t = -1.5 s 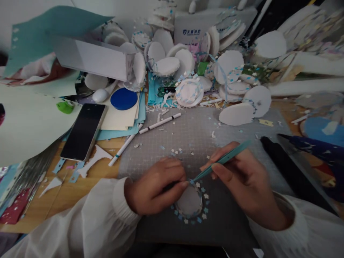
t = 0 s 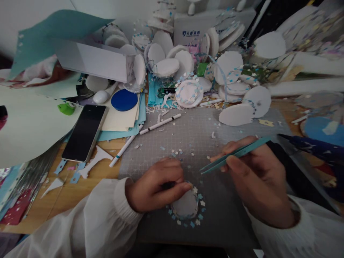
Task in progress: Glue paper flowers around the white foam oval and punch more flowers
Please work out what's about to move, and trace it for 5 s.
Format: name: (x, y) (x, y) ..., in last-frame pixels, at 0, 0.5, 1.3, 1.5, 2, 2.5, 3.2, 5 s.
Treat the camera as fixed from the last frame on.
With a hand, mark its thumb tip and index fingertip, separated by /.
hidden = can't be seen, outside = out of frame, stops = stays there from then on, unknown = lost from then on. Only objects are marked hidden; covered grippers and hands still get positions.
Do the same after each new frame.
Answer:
teal tweezers: (234, 156) (235, 151) (221, 160) (208, 162) (220, 162) (233, 154) (220, 163) (184, 224)
tiny blue paper flower: hidden hidden hidden hidden (178, 159) (177, 162) (180, 164) (158, 156)
left hand: (189, 185)/(174, 194) (188, 185)/(170, 196) (152, 154)/(164, 167) (151, 151)/(159, 160) (174, 161)/(176, 159) (177, 164)/(180, 165) (179, 167)/(181, 170) (171, 185)/(182, 203)
right hand: (226, 158)/(228, 153) (215, 155)/(222, 151) (203, 159)/(208, 161) (194, 162)/(196, 164) (208, 163)/(221, 166) (218, 158)/(233, 158) (209, 163)/(220, 164) (246, 249)/(229, 249)

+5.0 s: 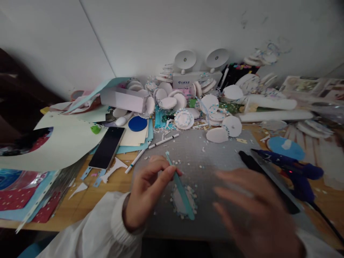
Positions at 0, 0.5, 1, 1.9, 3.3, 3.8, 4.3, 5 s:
teal tweezers: (181, 188) (147, 191) (164, 182) (165, 181) (165, 181) (166, 181) (175, 186) (226, 155)
blue hot glue gun: (293, 170) hidden hidden (236, 172) (267, 162) (277, 165) (289, 168) (289, 168)
tiny blue paper flower: (167, 153) (173, 157) (178, 159) (181, 167) (179, 164) (175, 158) (184, 157) (198, 155)
left hand: (174, 167)/(180, 179) (154, 166)/(152, 181) (178, 165)/(171, 178) (179, 170)/(170, 182) (179, 169)/(170, 182) (177, 167)/(172, 179) (178, 157)/(182, 170) (179, 183)/(180, 184)

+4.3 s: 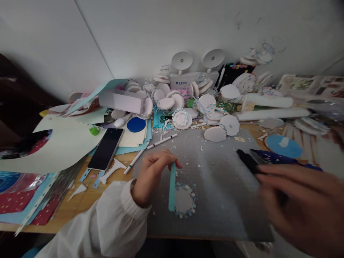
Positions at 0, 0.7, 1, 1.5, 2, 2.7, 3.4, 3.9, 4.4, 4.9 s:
teal tweezers: (173, 185) (222, 153) (208, 157) (201, 160) (200, 161) (196, 161) (204, 155) (204, 164) stops
white foam oval with paper flowers: (183, 200) (183, 200) (185, 197) (185, 195) (185, 195) (184, 194) (183, 192) (183, 192) stops
tiny blue paper flower: (181, 156) (195, 154) (187, 169) (182, 174) (181, 174) (181, 175) stops
left hand: (175, 156)/(180, 169) (177, 182)/(178, 183) (179, 182)/(174, 190) (179, 177)/(174, 185) stops
right hand: (259, 183)/(257, 182) (206, 154)/(210, 153) (204, 156)/(206, 156) (196, 160)/(198, 161) (194, 162)/(197, 162) (191, 160)/(195, 161) (202, 154)/(203, 155) (196, 169)/(196, 165) (197, 172)/(196, 165) (196, 172)/(196, 168)

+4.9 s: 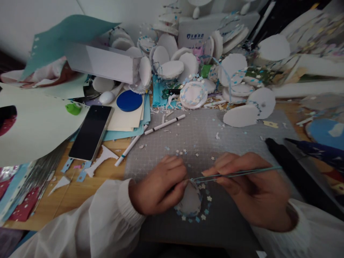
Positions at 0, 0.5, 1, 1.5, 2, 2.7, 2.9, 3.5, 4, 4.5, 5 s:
teal tweezers: (236, 173) (273, 133) (252, 148) (246, 165) (265, 159) (237, 180) (231, 184) (225, 178) (250, 165) (248, 153) (228, 156)
left hand: (187, 181)/(180, 192) (188, 185)/(183, 194) (185, 177)/(191, 174) (210, 177)/(201, 182) (168, 156)/(160, 183) (186, 168)/(188, 174) (178, 165)/(186, 168) (182, 152)/(179, 157) (140, 139)/(137, 148) (158, 145)/(167, 144) (170, 163)/(175, 166)
right hand: (217, 179)/(223, 177) (274, 131)/(279, 134) (254, 154)/(258, 146) (247, 173)/(248, 164) (263, 163)/(265, 157) (220, 184)/(236, 186) (216, 187)/(221, 189) (217, 178)/(232, 186) (231, 162)/(238, 157) (233, 150)/(242, 151) (219, 157)/(236, 158)

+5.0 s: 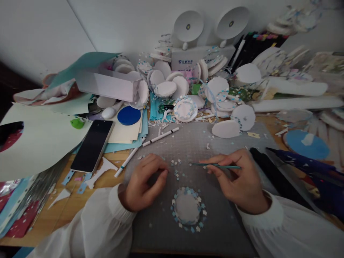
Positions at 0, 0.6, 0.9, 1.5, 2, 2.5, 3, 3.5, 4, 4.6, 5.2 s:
teal tweezers: (216, 166) (220, 167) (216, 167) (214, 170) (215, 168) (214, 168) (207, 168) (208, 167) (215, 175) stops
tiny white paper flower: (191, 165) (191, 165) (191, 165) (191, 165) (191, 165) (191, 165) (183, 174) (182, 174) (182, 178) stops
left hand: (165, 173)/(171, 176) (171, 171)/(161, 184) (170, 168)/(172, 166) (172, 167)/(175, 165) (172, 169)/(176, 167) (172, 169)/(175, 168) (186, 185)/(187, 172) (179, 178)/(181, 177) (183, 182)/(181, 181) (185, 186)/(183, 184) (186, 188)/(183, 185)
right hand: (209, 166)/(222, 167) (213, 167)/(228, 168) (211, 169)/(222, 170) (209, 171)/(217, 174) (209, 171)/(219, 172) (208, 171)/(216, 173) (208, 164)/(217, 164) (209, 165)/(218, 166) (214, 175)/(229, 176) (213, 173)/(228, 174) (214, 176)/(229, 177)

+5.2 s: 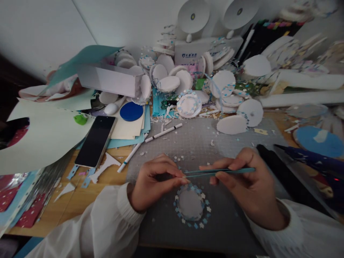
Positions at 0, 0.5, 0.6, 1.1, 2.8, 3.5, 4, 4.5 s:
teal tweezers: (220, 171) (220, 172) (220, 172) (230, 165) (163, 192) (162, 199) stops
blue hot glue gun: (320, 168) (320, 168) (320, 168) (320, 168) outside (232, 164) stops
tiny white paper flower: (185, 176) (186, 177) (186, 179) (183, 159) (174, 160) (178, 169) stops
left hand: (189, 183)/(186, 181) (189, 181)/(188, 180) (190, 182)/(188, 180) (182, 172)/(187, 174) (176, 167)/(167, 183) (179, 176)/(164, 191) (180, 179)/(165, 192) (181, 178)/(167, 194)
right hand: (219, 172)/(235, 173) (218, 172)/(235, 171) (218, 171)/(235, 170) (226, 166)/(243, 171) (291, 167)/(308, 177) (219, 167)/(220, 160) stops

